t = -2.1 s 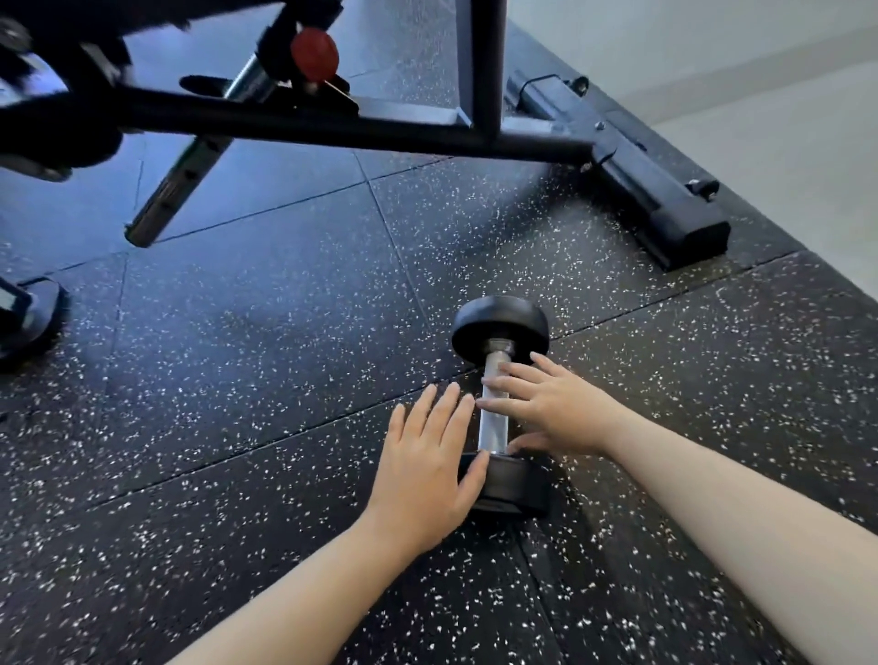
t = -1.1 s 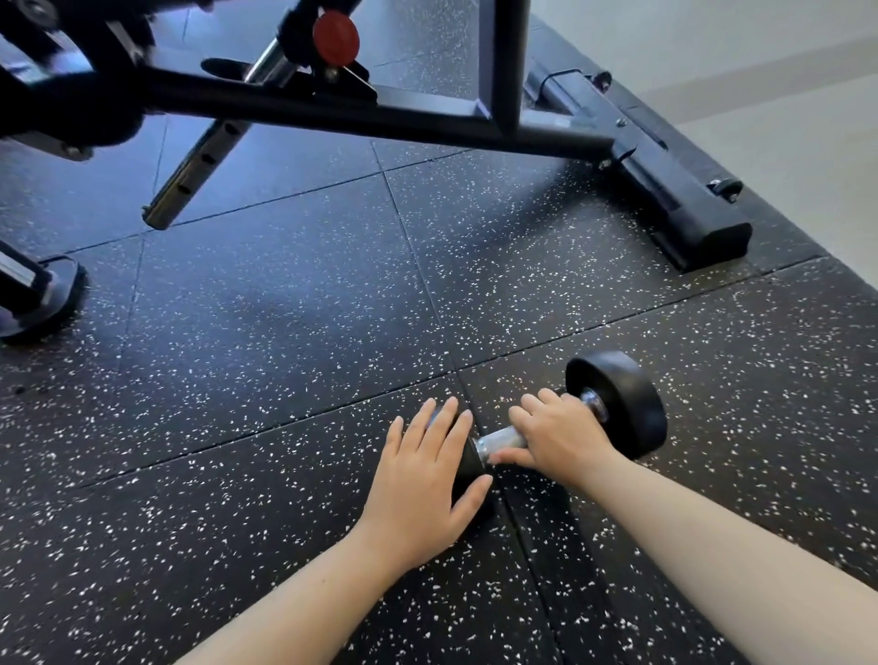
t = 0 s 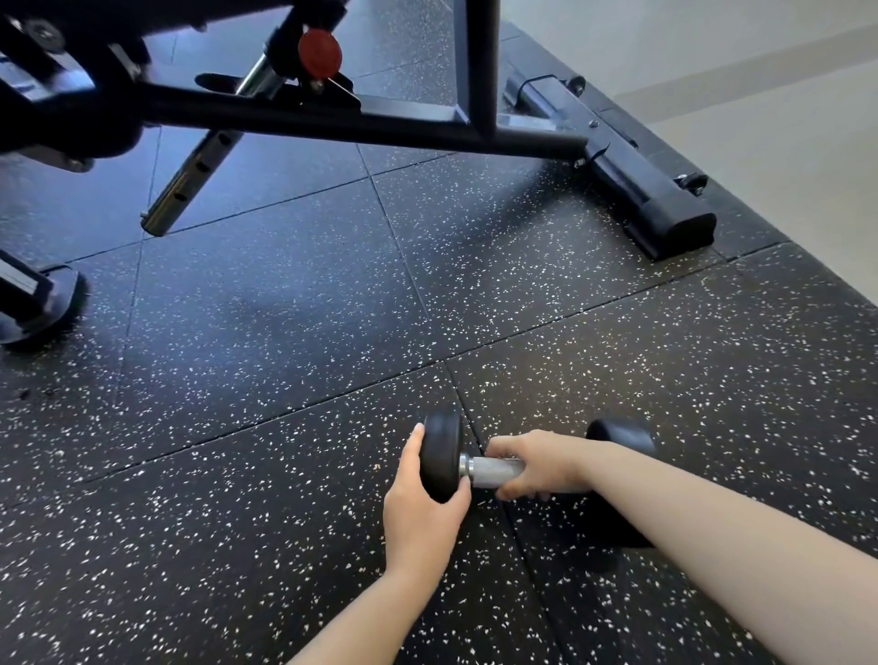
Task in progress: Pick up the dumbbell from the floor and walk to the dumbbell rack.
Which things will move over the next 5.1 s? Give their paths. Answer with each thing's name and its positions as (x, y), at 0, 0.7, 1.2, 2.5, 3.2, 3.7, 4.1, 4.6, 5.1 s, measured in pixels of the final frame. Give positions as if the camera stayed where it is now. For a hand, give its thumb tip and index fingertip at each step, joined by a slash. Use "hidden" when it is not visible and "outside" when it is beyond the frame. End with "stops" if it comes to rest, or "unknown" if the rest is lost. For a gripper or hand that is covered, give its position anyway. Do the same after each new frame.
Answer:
black round dumbbell with chrome handle: (528, 473) (463, 518) hidden hidden hidden hidden hidden hidden hidden
left hand: (470, 476)/(425, 415) (418, 409)/(406, 337) unknown
right hand: (498, 495)/(488, 465) (436, 516)/(442, 460) unknown

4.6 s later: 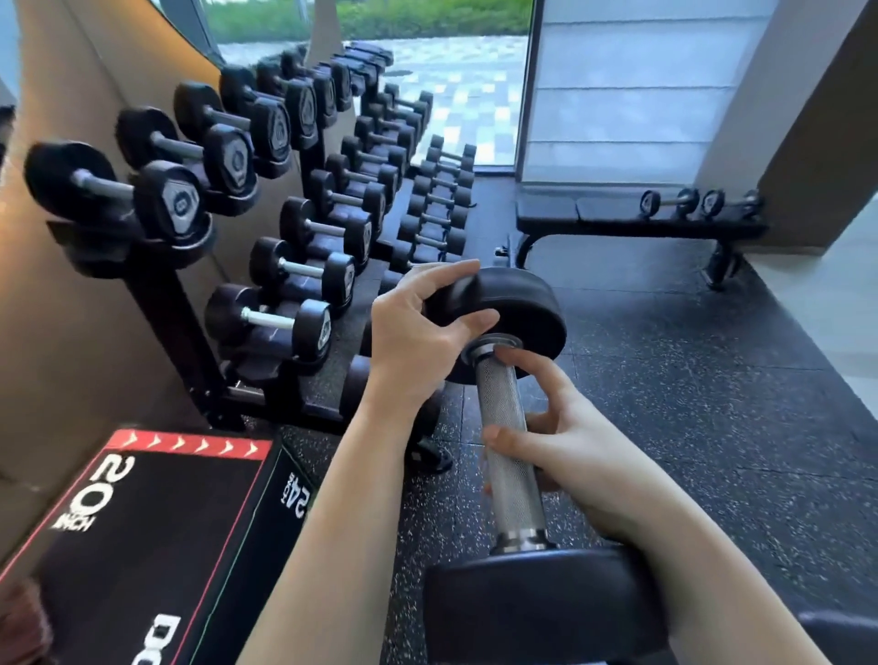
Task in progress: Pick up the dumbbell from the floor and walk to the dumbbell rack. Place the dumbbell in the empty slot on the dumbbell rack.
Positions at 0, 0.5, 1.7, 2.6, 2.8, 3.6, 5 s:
black round dumbbell with chrome handle: (506, 446) (469, 283) (525, 97) (521, 60) (508, 57) (453, 44) (376, 55)
left hand: (497, 313)/(481, 258) (469, 209)/(458, 173) (527, 62)/(522, 39) (510, 31)/(498, 15) (495, 32)/(486, 14) (443, 23)/(434, 8) (356, 41)/(346, 33)
right hand: (480, 434)/(484, 354) (452, 274)/(457, 227) (515, 97)/(517, 70) (513, 59)/(508, 39) (501, 56)/(497, 37) (445, 44)/(442, 27) (371, 55)/(360, 44)

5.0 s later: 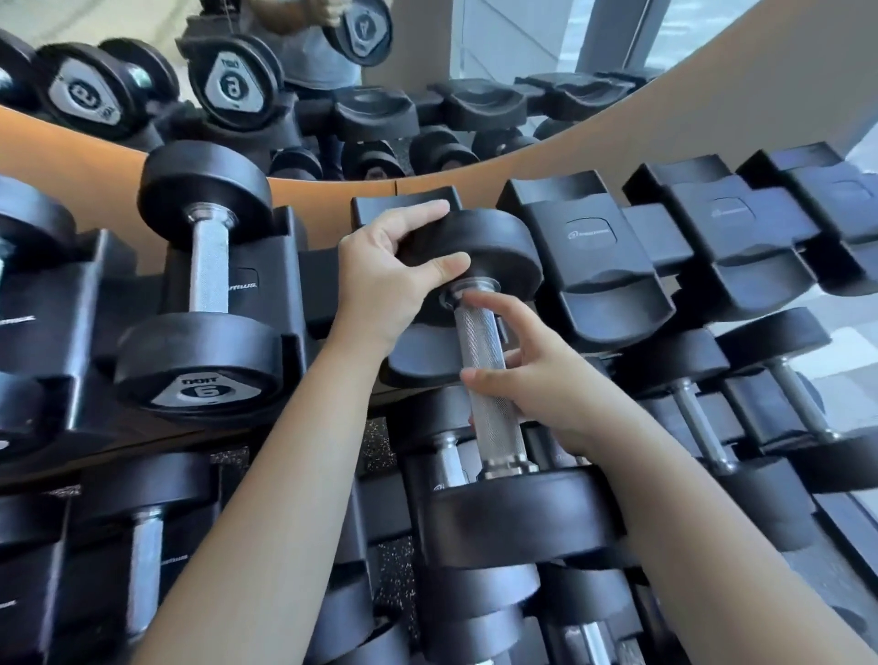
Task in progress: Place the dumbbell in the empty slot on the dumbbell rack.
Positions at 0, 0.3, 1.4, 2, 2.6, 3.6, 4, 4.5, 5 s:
black round dumbbell with chrome handle: (488, 381) (455, 319) (437, 241) (429, 245) (423, 236) (416, 238) (421, 240) stops
left hand: (469, 259)/(447, 200) (431, 210)/(412, 162) (415, 153)/(401, 111) (408, 194)/(389, 157) (437, 303)/(426, 256) (433, 305)/(430, 255) (427, 317)/(416, 260) (422, 328)/(411, 274) (456, 311)/(442, 258)
right hand: (460, 368)/(455, 292) (435, 308)/(424, 243) (421, 233)/(417, 181) (421, 240)/(413, 197) (452, 285)/(447, 254) (460, 311)/(465, 268) (470, 314)/(470, 264) (463, 309)/(450, 263) (482, 318)/(490, 271)

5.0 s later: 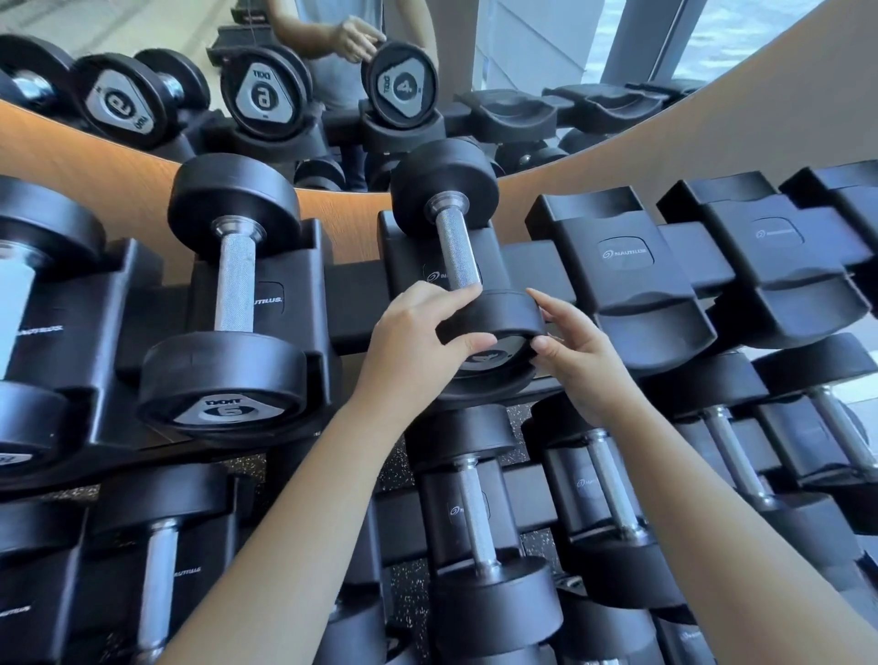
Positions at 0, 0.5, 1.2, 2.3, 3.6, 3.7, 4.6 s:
left hand: (490, 336)/(477, 280) (438, 364)/(423, 312) (457, 340)/(452, 293) (445, 347)/(442, 295) (457, 337)/(440, 285) (460, 337)/(444, 283) (424, 388)/(413, 334)
right hand: (517, 344)/(526, 294) (475, 337)/(455, 284) (516, 338)/(508, 293) (496, 339)/(498, 293) (514, 335)/(511, 290) (515, 334)/(514, 290) (519, 366)/(530, 316)

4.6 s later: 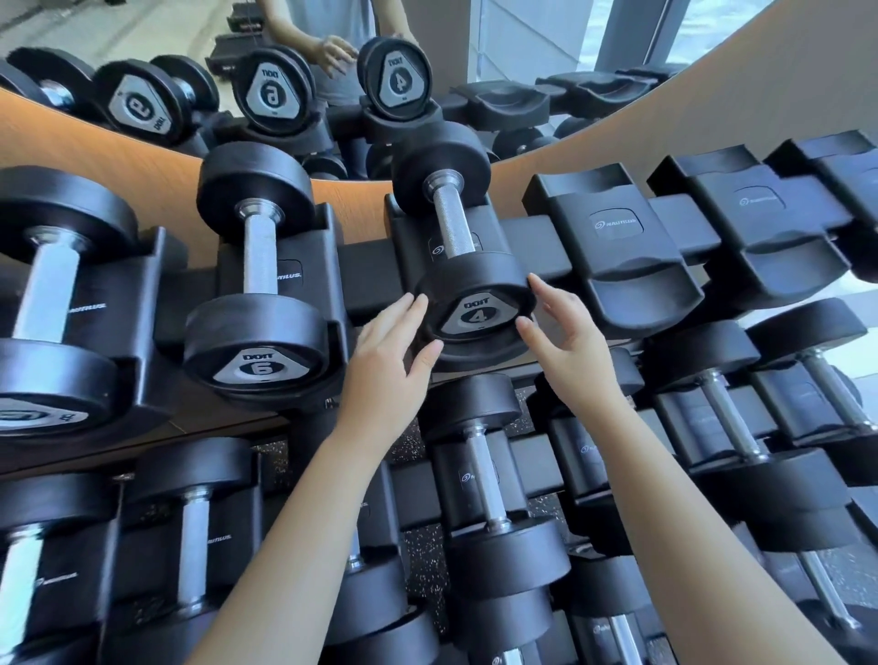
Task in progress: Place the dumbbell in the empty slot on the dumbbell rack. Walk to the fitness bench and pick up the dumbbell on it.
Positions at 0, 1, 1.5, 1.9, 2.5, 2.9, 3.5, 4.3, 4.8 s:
left hand: (434, 342)/(423, 295) outside/(100, 602) outside outside unknown
right hand: (519, 319)/(527, 275) outside/(167, 603) outside outside unknown

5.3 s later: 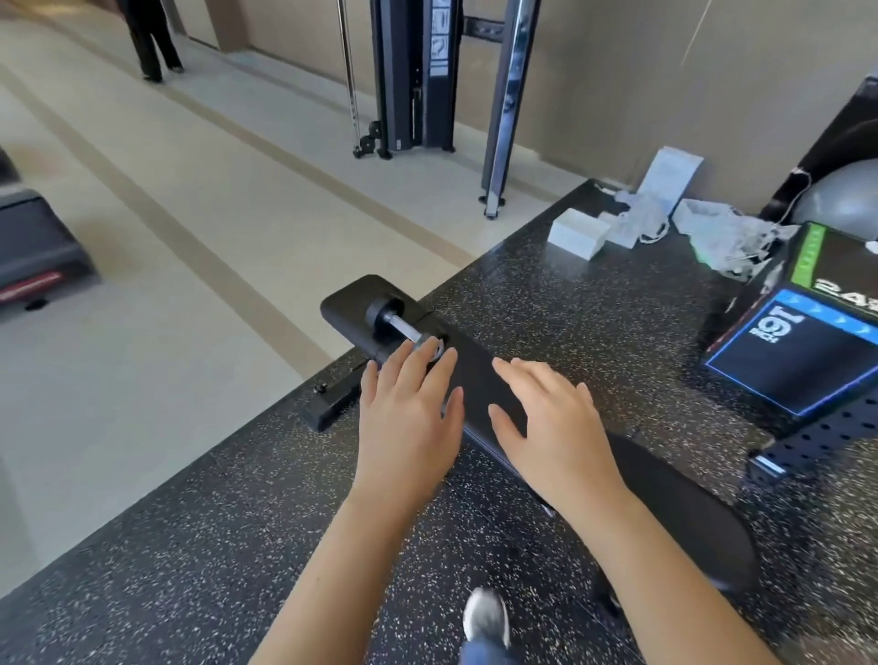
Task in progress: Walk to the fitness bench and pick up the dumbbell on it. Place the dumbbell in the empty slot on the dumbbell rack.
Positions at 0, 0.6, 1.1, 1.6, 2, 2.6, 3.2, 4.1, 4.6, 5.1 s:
black round dumbbell with chrome handle: (406, 329) (406, 329) (406, 329) (406, 329) (405, 328) (408, 337) (410, 336) (394, 343) (351, 245) (279, 61)
left hand: (453, 391)/(445, 353) (406, 246)/(403, 234) (378, 243)/(375, 237) (376, 279)/(374, 270) (381, 297)/(377, 289) (384, 313)/(381, 298) (387, 313)/(385, 291) (366, 315)/(363, 294) (326, 197)/(320, 175) outside
right hand: (493, 403)/(495, 354) (444, 259)/(444, 239) (400, 251)/(401, 238) (394, 285)/(396, 277) (396, 310)/(396, 299) (398, 326)/(389, 310) (403, 326)/(391, 318) (384, 332)/(366, 319) (335, 234)/(320, 210) (265, 48)/outside

